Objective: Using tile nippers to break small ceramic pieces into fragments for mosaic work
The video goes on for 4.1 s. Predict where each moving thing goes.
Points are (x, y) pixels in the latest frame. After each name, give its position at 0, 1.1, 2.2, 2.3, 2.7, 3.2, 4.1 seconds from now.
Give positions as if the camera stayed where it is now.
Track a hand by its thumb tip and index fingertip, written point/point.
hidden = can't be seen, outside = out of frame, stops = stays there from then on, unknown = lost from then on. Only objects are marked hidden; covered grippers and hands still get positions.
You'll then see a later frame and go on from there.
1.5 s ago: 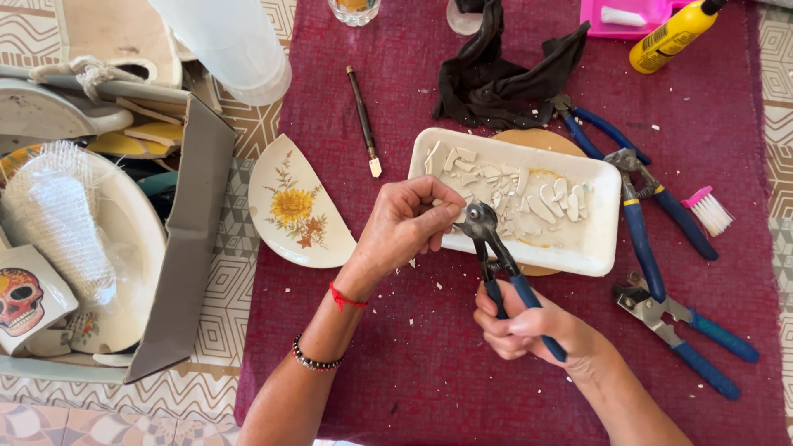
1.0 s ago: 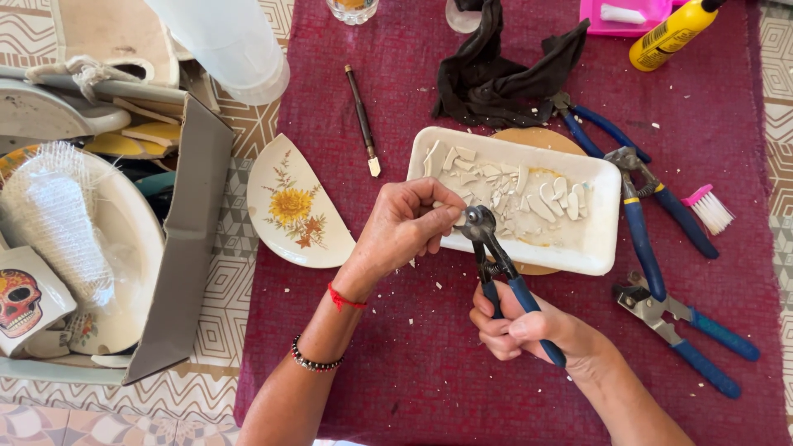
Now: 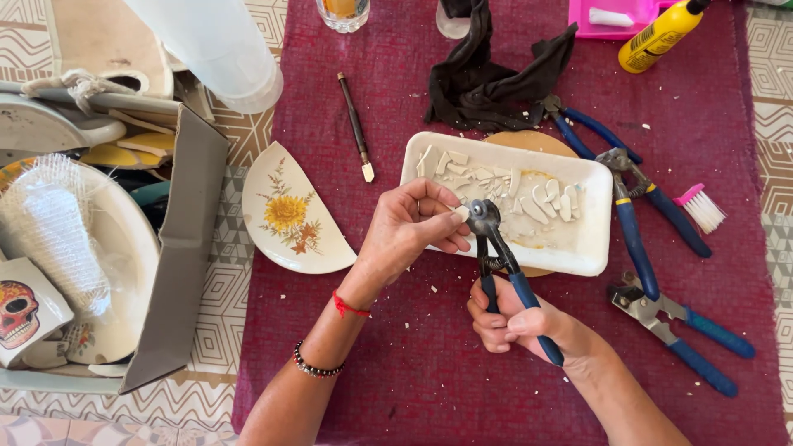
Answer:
left hand: (461, 222)/(459, 207) (460, 217)/(456, 212) (456, 216)/(456, 213) (456, 217)/(457, 213) (458, 207)/(467, 189) (468, 223)/(468, 200) (467, 223)/(470, 204)
right hand: (507, 333)/(476, 305) (491, 323)/(486, 311) (496, 329)/(487, 312) (491, 324)/(490, 312) (518, 319)/(486, 294) (508, 330)/(477, 300) (506, 329)/(488, 312)

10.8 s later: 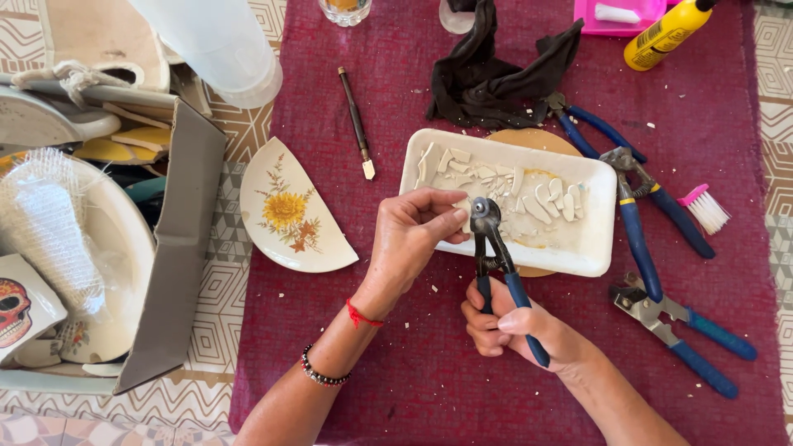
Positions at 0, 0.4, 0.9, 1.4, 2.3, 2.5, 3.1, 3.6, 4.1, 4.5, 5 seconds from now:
right hand: (499, 325)/(483, 311) (495, 332)/(474, 309) (484, 316)/(483, 310) (500, 330)/(480, 312) (492, 335)/(472, 312) (487, 332)/(474, 313) (500, 325)/(479, 308) (492, 336)/(474, 314) (487, 332)/(477, 313) (491, 334)/(477, 315) (476, 318)/(490, 315)

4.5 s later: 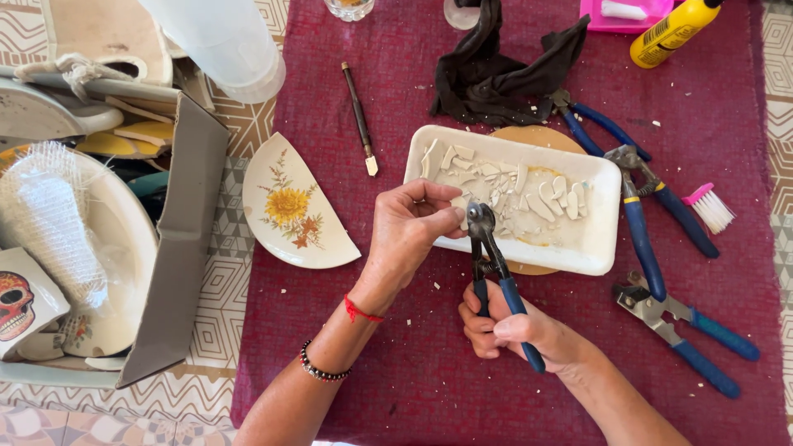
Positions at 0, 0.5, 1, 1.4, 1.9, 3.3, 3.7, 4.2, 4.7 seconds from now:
wheeled tile nippers with blue handles: (492, 265) (490, 261) (516, 245) (512, 246) (513, 248) (511, 249) (511, 248) (510, 254) (501, 264)
small rounded white ceramic piece: (460, 204) (455, 204) (466, 192) (465, 189) (462, 186) (459, 191) (463, 190) (470, 196) (472, 202)
left hand: (461, 212)/(458, 198) (458, 209)/(458, 197) (469, 212)/(463, 166) (466, 205)/(464, 178) (450, 184)/(462, 176) (461, 200)/(448, 170) (460, 197)/(454, 192) (471, 210)/(469, 183) (469, 213)/(473, 190)
right hand: (493, 333)/(479, 313) (478, 316)/(491, 313) (518, 305)/(499, 294) (514, 310)/(496, 296) (517, 313)/(496, 296) (514, 313)/(494, 296) (514, 313)/(494, 296) (510, 321)/(490, 300) (502, 335)/(486, 309)

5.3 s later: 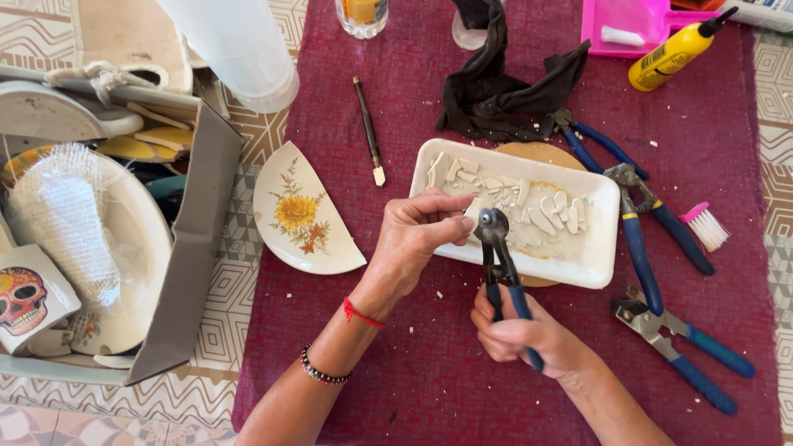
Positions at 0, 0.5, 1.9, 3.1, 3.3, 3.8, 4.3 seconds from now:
wheeled tile nippers with blue handles: (501, 270) (502, 272) (515, 262) (503, 273) stops
left hand: (472, 222)/(475, 202) (475, 224)/(478, 204) (467, 207)/(474, 197) (469, 209)/(470, 186) (467, 208)/(467, 185) (467, 206)/(468, 190) (465, 206)/(466, 196)
right hand: (487, 331)/(491, 319) (504, 336)/(489, 318) (511, 325)/(500, 308) (506, 340)/(488, 319) (506, 342)/(488, 319) (497, 340)/(485, 319) (507, 338)/(484, 322)

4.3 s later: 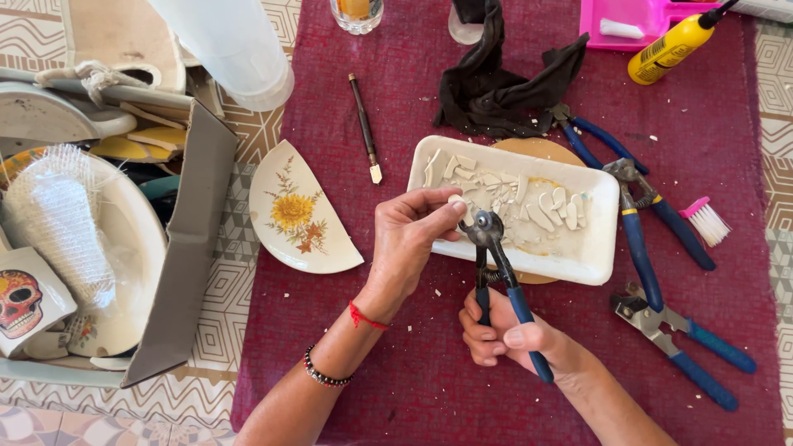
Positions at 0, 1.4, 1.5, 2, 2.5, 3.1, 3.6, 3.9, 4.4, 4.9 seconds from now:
wheeled tile nippers with blue handles: (497, 274) (514, 262) (513, 263) (511, 265) (518, 307) (506, 328) (509, 324) (500, 325) (500, 352) (517, 324)
left hand: (461, 204)/(463, 194) (472, 213)/(459, 177) (474, 215)/(465, 186) (471, 207)/(468, 204) (486, 201)/(489, 193) (579, 200)/(582, 203) (553, 181)/(564, 182) (538, 194)/(548, 190) (460, 191)/(478, 183) (515, 192)/(506, 190)
right hand: (504, 338)/(481, 320) (520, 322)/(494, 309) (520, 326)/(493, 309) (517, 328)/(492, 310) (528, 392)/(506, 353) (538, 409)/(514, 379) (539, 406)/(520, 375) (528, 406)/(513, 373) (532, 426)/(496, 387) (537, 404)/(503, 366)

